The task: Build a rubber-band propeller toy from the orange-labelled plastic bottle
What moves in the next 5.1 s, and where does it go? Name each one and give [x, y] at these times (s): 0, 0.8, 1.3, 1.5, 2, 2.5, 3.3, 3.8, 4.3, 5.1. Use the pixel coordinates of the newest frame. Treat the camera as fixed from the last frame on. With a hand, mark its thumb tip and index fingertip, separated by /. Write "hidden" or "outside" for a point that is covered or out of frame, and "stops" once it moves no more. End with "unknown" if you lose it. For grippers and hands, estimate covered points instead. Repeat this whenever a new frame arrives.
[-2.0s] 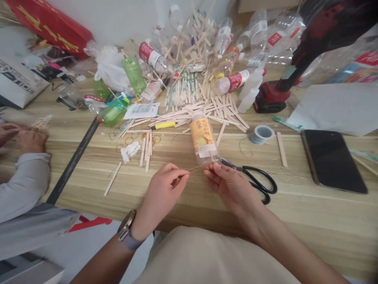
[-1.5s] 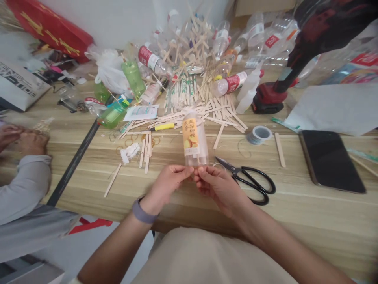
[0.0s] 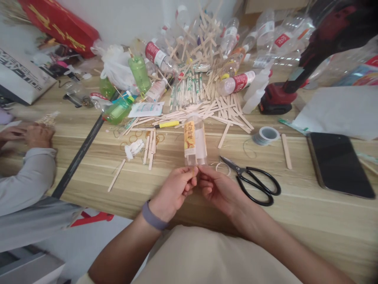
orange-labelled plastic bottle: [194, 140] [194, 141] [196, 141] [196, 141] [195, 140] [189, 138] [194, 139] [197, 136] [204, 129] [193, 132]
left hand: [203, 166]/[195, 178] [203, 168]/[200, 174] [202, 171]/[200, 172] [199, 168]/[200, 169] [196, 167]/[198, 167] [191, 166]/[193, 166] [200, 166]/[201, 167] [204, 171]/[203, 174] [185, 170]/[182, 175] [197, 169]/[189, 176]
right hand: [197, 165]/[202, 171] [200, 166]/[199, 173] [203, 171]/[197, 171] [198, 175]/[195, 169] [211, 169]/[211, 168] [230, 174]/[216, 171] [196, 164]/[196, 171] [196, 162]/[199, 166] [201, 161]/[205, 162] [195, 164]/[197, 170]

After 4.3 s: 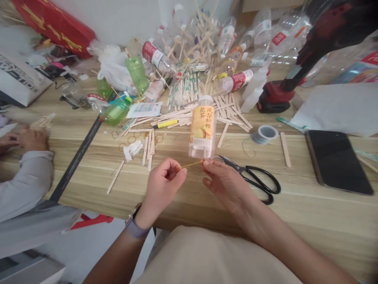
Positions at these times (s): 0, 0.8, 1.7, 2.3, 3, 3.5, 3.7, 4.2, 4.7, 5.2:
orange-labelled plastic bottle: [203, 129] [192, 133] [197, 140] [188, 143] [187, 146] [195, 145] [191, 145] stops
yellow rubber band: [192, 164] [195, 164] [196, 169] [194, 170] [200, 178] [196, 175] [196, 173] [195, 170] [195, 171] [191, 171]
left hand: [184, 171]/[181, 176] [197, 169]/[189, 177] [202, 167]/[199, 171] [196, 169]/[194, 171] [192, 175]/[192, 177] [201, 172]/[197, 180] [201, 173]/[198, 177] [198, 169]/[198, 175] [190, 175]/[189, 181] [185, 177]/[193, 176]
right hand: [200, 162]/[204, 162] [194, 165]/[196, 170] [190, 174]/[196, 178] [189, 173]/[194, 178] [207, 178]/[221, 195] [195, 177]/[210, 194] [195, 174]/[195, 183] [194, 169]/[197, 178] [197, 170]/[205, 182] [194, 170]/[199, 178]

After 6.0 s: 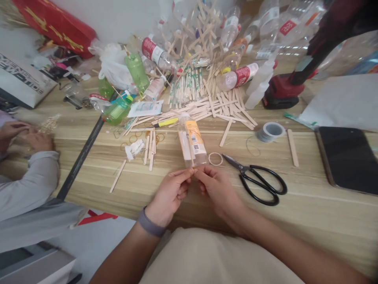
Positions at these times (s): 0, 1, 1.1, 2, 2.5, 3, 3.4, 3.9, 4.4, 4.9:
yellow rubber band: [194, 169] [199, 158] [195, 151] [185, 142] [186, 143] [192, 170] [196, 168] [202, 172] [201, 172] [206, 169]
left hand: [196, 169]/[189, 178] [195, 167]/[188, 172] [195, 167]/[189, 172] [193, 170]/[188, 176] [192, 169]/[187, 173] [195, 167]/[191, 171] [197, 166]/[195, 170] [197, 171]/[199, 174] [197, 172]/[199, 174] [202, 169]/[201, 172]
right hand: [193, 170]/[196, 180] [207, 152]/[207, 158] [205, 142]/[199, 139] [181, 117]/[180, 120] [186, 114]/[183, 118] [198, 175]/[195, 179] [196, 171]/[198, 178] [211, 172]/[210, 178] [212, 175]/[204, 178] [220, 179]/[215, 185]

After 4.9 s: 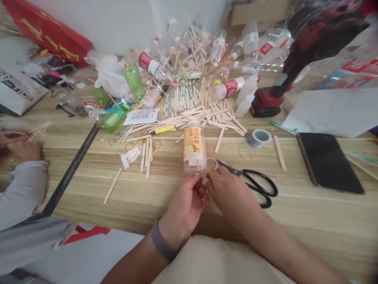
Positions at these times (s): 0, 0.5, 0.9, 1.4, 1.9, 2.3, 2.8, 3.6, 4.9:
orange-labelled plastic bottle: [194, 148] [197, 149] [197, 148] [197, 144] [200, 140] [201, 151] [197, 155] [192, 163] [192, 165]
yellow rubber band: [203, 175] [204, 177] [201, 176] [201, 168] [201, 168] [210, 179] [220, 181] [220, 192] [223, 195]
left hand: [199, 175]/[198, 177] [198, 176]/[199, 178] [200, 175]/[202, 177] [202, 168]/[201, 175] [198, 173]/[200, 173] [188, 143]/[178, 141] [200, 145]/[184, 140] [189, 158]/[177, 138] [188, 161]/[183, 140]
right hand: [216, 184]/[212, 190] [220, 183]/[216, 191] [200, 174]/[202, 186] [199, 168]/[198, 174] [201, 168]/[210, 177] [210, 179]/[217, 188] [220, 181]/[219, 183] [221, 191]/[222, 200] [223, 188]/[221, 211]

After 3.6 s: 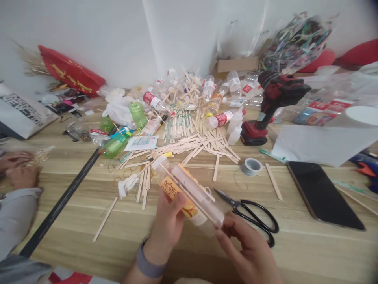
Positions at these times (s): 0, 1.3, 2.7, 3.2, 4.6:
orange-labelled plastic bottle: [188, 194] [187, 197] [187, 197] [186, 206] [185, 206]
white plastic ring: [207, 192] [207, 192] [207, 192] [214, 206] [231, 199]
yellow rubber band: [217, 227] [220, 231] [212, 237] [195, 252] [190, 256]
left hand: [185, 191]/[174, 168] [183, 195]/[179, 171] [179, 193]/[186, 175] [183, 195]/[189, 192] [192, 197]/[189, 190]
right hand: [218, 227]/[220, 238] [219, 223]/[220, 252] [215, 228]/[216, 259] [219, 198]/[218, 213] [238, 192]/[246, 206]

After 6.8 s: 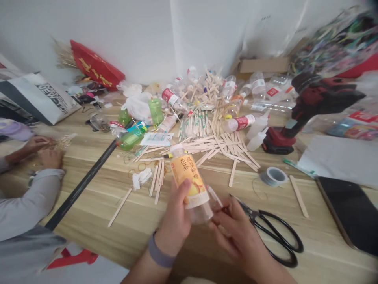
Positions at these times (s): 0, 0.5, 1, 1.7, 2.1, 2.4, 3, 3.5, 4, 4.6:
orange-labelled plastic bottle: [190, 185] [166, 193] [171, 190] [205, 203] [205, 200] [216, 213] [205, 206] [197, 185] [196, 184] [199, 185]
white plastic ring: [215, 197] [235, 187] [245, 194] [259, 204] [256, 204] [255, 204] [252, 202] [249, 179] stops
yellow rubber band: [210, 221] [165, 226] [177, 226] [215, 249] [216, 246] [223, 264] [213, 254] [225, 217] [225, 211] [228, 218]
left hand: [191, 179]/[192, 174] [165, 191]/[172, 184] [171, 189]/[179, 184] [211, 204]/[211, 196] [208, 200]/[211, 193] [223, 214]/[221, 192] [207, 205]/[211, 199] [198, 181]/[201, 176] [196, 177]/[199, 174] [201, 181]/[203, 177]
right hand: [214, 226]/[215, 232] [265, 184]/[264, 189] unknown

